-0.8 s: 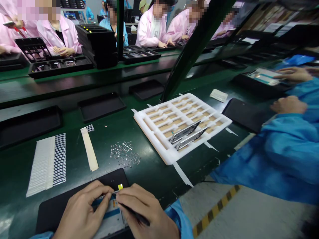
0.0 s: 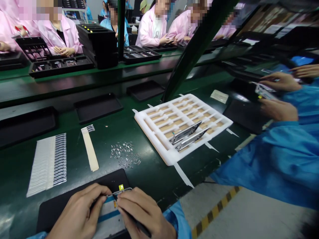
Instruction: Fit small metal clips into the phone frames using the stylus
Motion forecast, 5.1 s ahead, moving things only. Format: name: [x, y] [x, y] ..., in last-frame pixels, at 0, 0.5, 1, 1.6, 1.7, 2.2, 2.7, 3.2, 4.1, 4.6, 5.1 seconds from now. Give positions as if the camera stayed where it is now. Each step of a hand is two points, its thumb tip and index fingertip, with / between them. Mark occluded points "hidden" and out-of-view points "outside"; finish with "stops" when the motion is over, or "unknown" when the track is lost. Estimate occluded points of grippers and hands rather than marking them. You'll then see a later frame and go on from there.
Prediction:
black tweezer-like stylus: [136, 220] [134, 222] [132, 211] [133, 211] [134, 212] [135, 208] [167, 196] [167, 197] [139, 230] [130, 206] [127, 209]
silver phone frame with blue strips: [110, 216] [109, 217] [108, 217] [109, 221] [109, 222] [108, 221] [109, 216] [109, 216] [121, 220] [110, 218] [112, 217]
narrow cream strip of small parts: [90, 149] [90, 149] [90, 149] [90, 149] [90, 149] [90, 149] [90, 149] [89, 151] [79, 157] stops
left hand: [107, 195]/[114, 193] [107, 195]/[113, 190] [104, 201]/[109, 192] [107, 205]/[108, 194] [108, 205]/[109, 194] [107, 204]/[108, 195] [61, 188]/[60, 183] [90, 134]/[88, 134] [110, 205]/[115, 199] unknown
right hand: [124, 207]/[116, 205] [122, 206]/[113, 205] [121, 206]/[113, 205] [122, 203]/[115, 204] [123, 203]/[116, 205] [124, 202]/[117, 204] [150, 190]/[146, 191] [151, 191]/[147, 192] [137, 210]/[125, 206] [140, 201]/[123, 199] [132, 193]/[120, 195]

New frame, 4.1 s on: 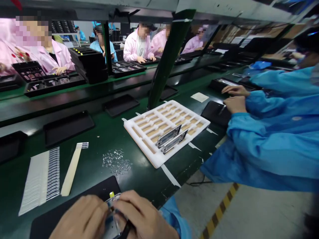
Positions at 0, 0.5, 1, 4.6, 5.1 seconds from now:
black tweezer-like stylus: [126, 230] [121, 212] [118, 215] [139, 175] [138, 175]
silver phone frame with blue strips: [110, 222] [102, 225] [104, 224] hidden hidden
right hand: [125, 212]/[114, 210] [130, 206]/[114, 205] [123, 199]/[112, 202] [129, 173]/[128, 170] [128, 173]/[126, 171]

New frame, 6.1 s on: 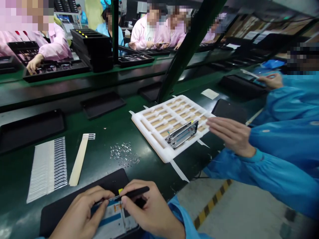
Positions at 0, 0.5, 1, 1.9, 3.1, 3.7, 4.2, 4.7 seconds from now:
black tweezer-like stylus: [133, 193] [134, 194] [137, 205] [150, 192] [154, 196] [134, 209] [127, 210] [126, 228]
silver phone frame with blue strips: [114, 218] [114, 217] [113, 217] [109, 215] [109, 215] [107, 220] [110, 219] [112, 217]
left hand: [109, 197]/[117, 198] [111, 198]/[115, 199] [113, 198]/[116, 199] [88, 141]/[88, 139] [90, 162]/[91, 162] [101, 212]/[102, 202] outside/[107, 207] [112, 236]/[114, 201]
right hand: [122, 198]/[118, 198] [122, 196]/[119, 198] [123, 203]/[116, 201] [137, 189]/[132, 189] [142, 191]/[131, 194] [127, 196]/[118, 202] [129, 194]/[121, 196] [128, 206]/[119, 194]

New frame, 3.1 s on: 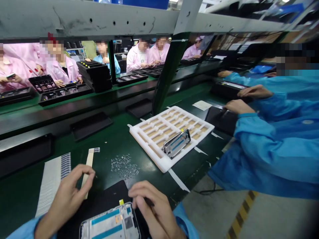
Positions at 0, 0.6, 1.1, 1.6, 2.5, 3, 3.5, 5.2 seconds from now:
black tweezer-like stylus: [148, 202] [132, 218] [128, 222] outside [154, 201] [153, 200] [144, 198] [148, 180]
silver phone frame with blue strips: [110, 224] [108, 230] [112, 232] [114, 230] [49, 176] hidden hidden hidden
left hand: [93, 174]/[94, 174] [103, 223]/[104, 214] outside/[110, 221] outside/[116, 213] [47, 188]/[45, 173] unknown
right hand: [138, 199]/[128, 201] [126, 206]/[118, 212] [129, 205]/[123, 208] [129, 218]/[121, 207] [146, 188]/[141, 186] [147, 185]/[141, 184] [138, 184]/[139, 188] [138, 177]/[137, 176]

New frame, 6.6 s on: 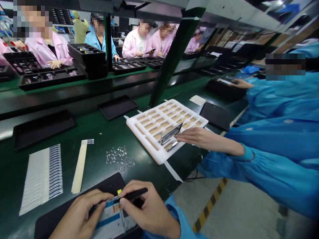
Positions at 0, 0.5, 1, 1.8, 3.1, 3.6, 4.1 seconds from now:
black tweezer-like stylus: [131, 195] [132, 194] [135, 202] [137, 194] [132, 223] [131, 211] [130, 211]
left hand: [110, 200]/[117, 199] [110, 200]/[116, 198] [111, 198]/[115, 199] [93, 163]/[94, 161] [103, 196]/[105, 192] unknown
right hand: [121, 200]/[117, 200] [122, 198]/[118, 199] [124, 204]/[117, 201] [125, 195]/[120, 195] [118, 206]/[111, 202] [128, 194]/[119, 201] [127, 192]/[120, 198]

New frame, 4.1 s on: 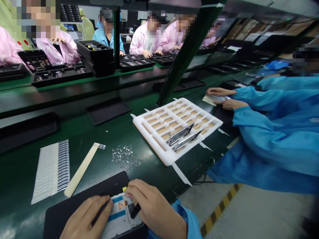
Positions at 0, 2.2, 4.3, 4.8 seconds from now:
black tweezer-like stylus: [136, 210] [153, 199] [146, 174] [151, 201]
silver phone frame with blue strips: [188, 140] [188, 140] hidden [117, 218]
left hand: [104, 223]/[113, 203] [133, 131]/[129, 123] unknown
right hand: [133, 191]/[125, 196] [148, 182]/[146, 187] [138, 170]/[135, 170] [135, 205]/[130, 206]

